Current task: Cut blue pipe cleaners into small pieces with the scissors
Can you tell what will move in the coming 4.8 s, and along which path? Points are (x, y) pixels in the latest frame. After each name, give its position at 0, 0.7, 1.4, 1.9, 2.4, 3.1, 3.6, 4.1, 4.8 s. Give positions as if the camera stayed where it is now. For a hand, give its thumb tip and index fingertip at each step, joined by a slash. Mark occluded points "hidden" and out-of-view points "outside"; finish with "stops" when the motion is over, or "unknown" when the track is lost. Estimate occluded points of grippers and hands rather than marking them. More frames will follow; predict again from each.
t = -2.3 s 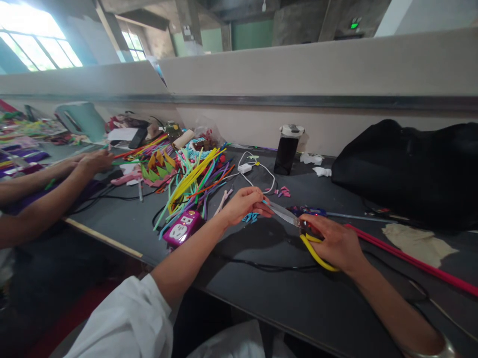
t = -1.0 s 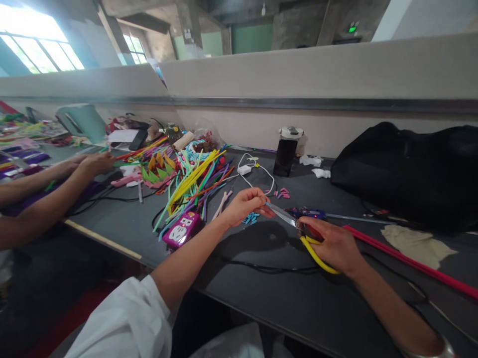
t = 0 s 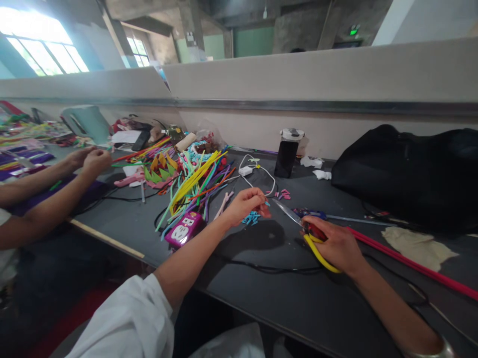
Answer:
scissors with yellow and red handles: (305, 227) (305, 223) (307, 222) (306, 223) (304, 225) (311, 219) (306, 222) stops
short blue pipe cleaner piece: (267, 204) (263, 214) (269, 227) stops
short blue pipe cleaner piece: hidden hidden hidden (261, 202) (266, 201) (277, 201) (272, 197) stops
left hand: (266, 201)/(264, 204) (260, 211)/(257, 215) (260, 217)/(260, 215) (260, 206)/(261, 206) (264, 201)/(262, 200) (275, 201)/(278, 196) (271, 193)/(270, 195) (270, 193)/(268, 195) (270, 196)/(270, 199)
right hand: (309, 233)/(302, 221) (310, 232)/(304, 219) (309, 229)/(306, 217) (309, 231)/(305, 218) (308, 232)/(303, 219) (313, 225)/(311, 214) (310, 229)/(306, 217) stops

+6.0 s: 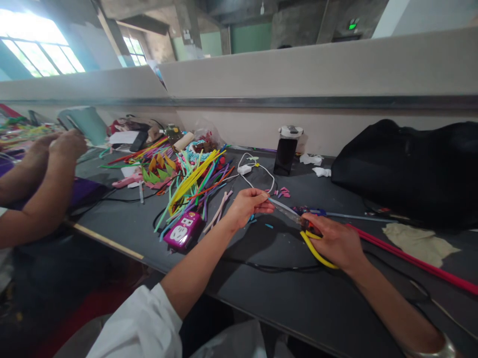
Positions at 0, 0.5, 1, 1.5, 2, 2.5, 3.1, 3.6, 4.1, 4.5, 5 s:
left hand: (269, 196)/(268, 198) (268, 196)/(269, 199) (270, 196)/(269, 199) (270, 196)/(270, 199) (270, 196)/(270, 198) (270, 195)/(270, 198) (269, 194)/(267, 195) (269, 193)/(266, 193) (271, 195)/(266, 189) (272, 196)/(266, 185) (272, 197)/(269, 186)

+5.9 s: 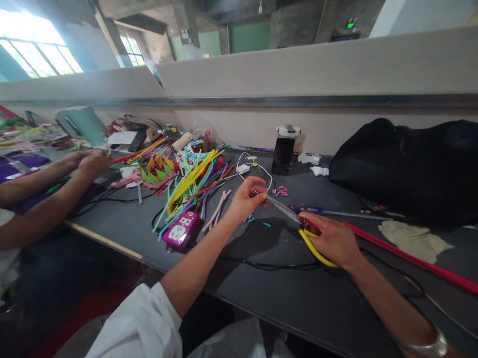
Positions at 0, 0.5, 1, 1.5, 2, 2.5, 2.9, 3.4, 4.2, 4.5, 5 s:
left hand: (270, 196)/(265, 186) (270, 196)/(264, 187) (270, 196)/(263, 186) (257, 193)/(258, 188) (251, 203)/(253, 202) (254, 204)/(256, 204) (260, 199)/(261, 196) (264, 200)/(263, 201) (262, 204)/(263, 199) (263, 201)/(261, 202) (265, 196)/(259, 202)
right hand: (307, 230)/(299, 218) (307, 230)/(299, 219) (308, 230)/(299, 219) (311, 224)/(305, 212) (309, 222)/(307, 211) (308, 223)/(306, 212) (309, 223)/(306, 213) (309, 223)/(307, 213) (308, 226)/(302, 214) (307, 229)/(299, 217) (307, 229)/(299, 218)

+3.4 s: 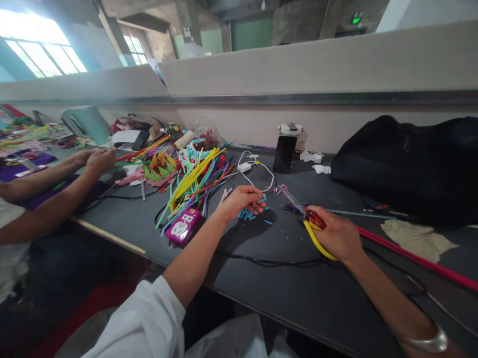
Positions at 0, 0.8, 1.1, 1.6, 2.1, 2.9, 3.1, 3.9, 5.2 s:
right hand: (310, 221)/(308, 210) (309, 224)/(303, 212) (308, 227)/(300, 215) (308, 227)/(300, 216) (308, 229)/(299, 217) (308, 228)/(300, 217) (308, 229)/(299, 217) (307, 229)/(298, 217) (308, 225)/(301, 212)

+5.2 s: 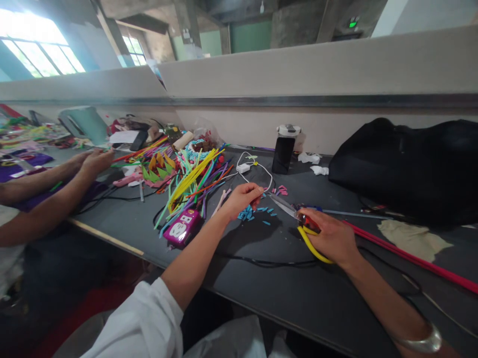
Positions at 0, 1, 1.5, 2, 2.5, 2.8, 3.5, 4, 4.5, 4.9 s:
short blue pipe cleaner piece: (264, 195) (265, 198) (265, 199) (266, 199) (265, 199) (265, 199) (265, 199) (266, 199) (265, 197) (268, 207)
left hand: (265, 190)/(259, 199) (268, 192)/(262, 197) (269, 193)/(262, 198) (269, 194)/(263, 199) (269, 194)/(263, 199) (269, 193)/(264, 198) (269, 194)/(265, 199) (269, 194)/(263, 199) (266, 192)/(263, 198) (270, 205)/(263, 212)

